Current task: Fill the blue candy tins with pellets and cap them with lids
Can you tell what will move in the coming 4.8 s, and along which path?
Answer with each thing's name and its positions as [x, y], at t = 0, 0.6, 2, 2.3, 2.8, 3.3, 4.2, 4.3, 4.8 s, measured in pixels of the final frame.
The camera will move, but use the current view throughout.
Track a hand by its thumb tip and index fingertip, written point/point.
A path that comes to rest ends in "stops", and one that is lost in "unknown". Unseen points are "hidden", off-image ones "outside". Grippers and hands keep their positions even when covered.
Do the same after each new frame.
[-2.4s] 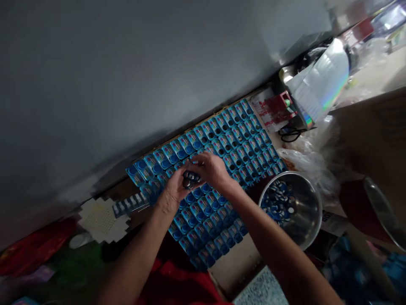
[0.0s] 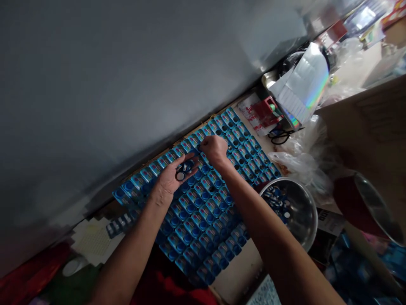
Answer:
handful of small blue round lids: [185, 170] [185, 173] [192, 162] [192, 162] [196, 173] [208, 174] [198, 163] [200, 162] [206, 170]
left hand: [185, 156]/[193, 155] [187, 159]/[192, 156] [193, 151]/[196, 148] [193, 151]/[195, 147] [198, 162]/[200, 160] [211, 162]/[211, 162] [199, 149]/[206, 147] [200, 148]/[208, 147] [210, 157]/[214, 152]
right hand: [203, 146]/[202, 144] [198, 160]/[193, 158] [215, 149]/[212, 148] [216, 136]/[216, 134] [203, 165]/[200, 158] [214, 167]/[211, 161] [222, 130]/[222, 128] [221, 130]/[223, 128] [213, 164]/[209, 162]

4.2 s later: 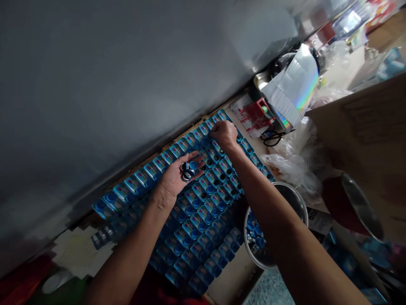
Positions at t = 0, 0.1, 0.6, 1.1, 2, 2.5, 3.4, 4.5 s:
handful of small blue round lids: [188, 170] [190, 169] [197, 176] [199, 170] [200, 166] [203, 172] [194, 178] [189, 195]
left hand: [189, 155]/[197, 153] [190, 154]/[199, 152] [201, 163]/[205, 157] [203, 158]/[208, 154] [203, 153]/[208, 151] [205, 159]/[211, 156] [194, 166]/[201, 162] [188, 179]/[196, 176]
right hand: [214, 133]/[213, 131] [213, 133]/[215, 130] [204, 170]/[200, 168] [229, 148]/[226, 148] [225, 149]/[224, 148] [215, 158]/[214, 154] [219, 154]/[223, 149] [210, 161]/[211, 156]

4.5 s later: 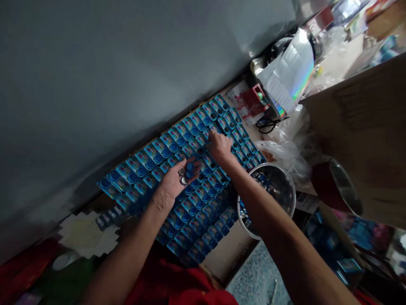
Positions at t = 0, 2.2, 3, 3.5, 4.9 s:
large steel bowl of blue lids: [267, 202] [146, 193] [147, 187] stops
handful of small blue round lids: [187, 174] [216, 231] [222, 201] [211, 192] [216, 184]
left hand: [186, 159]/[193, 157] [220, 213]/[226, 210] [227, 191]/[229, 187] [207, 179]/[216, 176] [206, 172]/[217, 171]
right hand: [207, 144]/[208, 139] [202, 185]/[200, 172] [234, 195]/[231, 195] [217, 162]/[214, 162] [222, 165]/[222, 165]

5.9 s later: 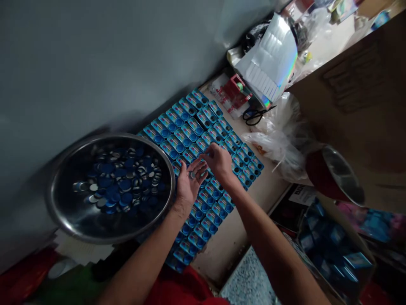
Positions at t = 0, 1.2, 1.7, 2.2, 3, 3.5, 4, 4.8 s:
handful of small blue round lids: hidden hidden [117, 193] [198, 193] [201, 179] [206, 190] [198, 192] [200, 192]
left hand: [182, 161]/[199, 158] [139, 172]/[137, 168] [127, 171]/[128, 173] [199, 187]/[201, 186] [206, 170]/[209, 171] [216, 190]/[218, 181] [205, 183]/[207, 181] [209, 192]/[204, 193]
right hand: [201, 155]/[203, 154] [215, 142]/[218, 140] [189, 183]/[185, 181] [193, 215]/[194, 213] [226, 155]/[228, 153] [215, 183]/[213, 186] [223, 166]/[221, 163] [208, 192]/[203, 188]

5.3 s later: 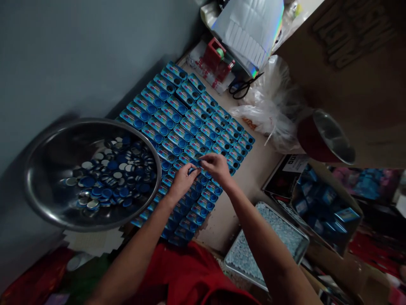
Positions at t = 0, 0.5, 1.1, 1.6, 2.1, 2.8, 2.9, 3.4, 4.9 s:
handful of small blue round lids: [191, 171] [182, 169] [185, 179] [187, 180] [191, 177] [198, 173] [198, 175] hidden [208, 168]
left hand: [201, 170]/[198, 172] [191, 166]/[186, 165] [187, 165]/[193, 165] [192, 174]/[194, 175] [213, 190]/[213, 193] [207, 173]/[204, 171] [207, 174]/[205, 170] [215, 179]/[215, 174] [214, 158]/[211, 159]
right hand: [204, 162]/[198, 160] [205, 148]/[206, 146] [202, 156]/[201, 155] [194, 161]/[194, 157] [215, 182]/[210, 182] [215, 164]/[216, 160] [214, 165]/[216, 159] [215, 175]/[211, 170] [228, 152]/[227, 151]

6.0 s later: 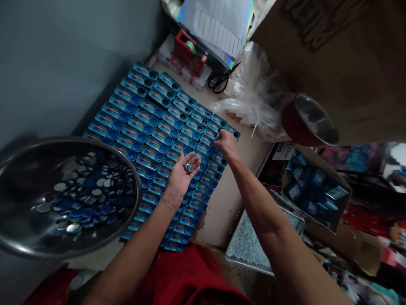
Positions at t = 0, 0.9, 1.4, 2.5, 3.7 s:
handful of small blue round lids: [188, 168] [210, 181] [204, 184] [210, 185] hidden
left hand: [181, 153]/[193, 155] [214, 179]/[215, 168] [206, 183]/[207, 175] [212, 184]/[215, 172] [115, 193]/[111, 180]
right hand: [214, 143]/[215, 140] [214, 183]/[211, 176] [224, 175]/[221, 171] [210, 185]/[205, 181] unknown

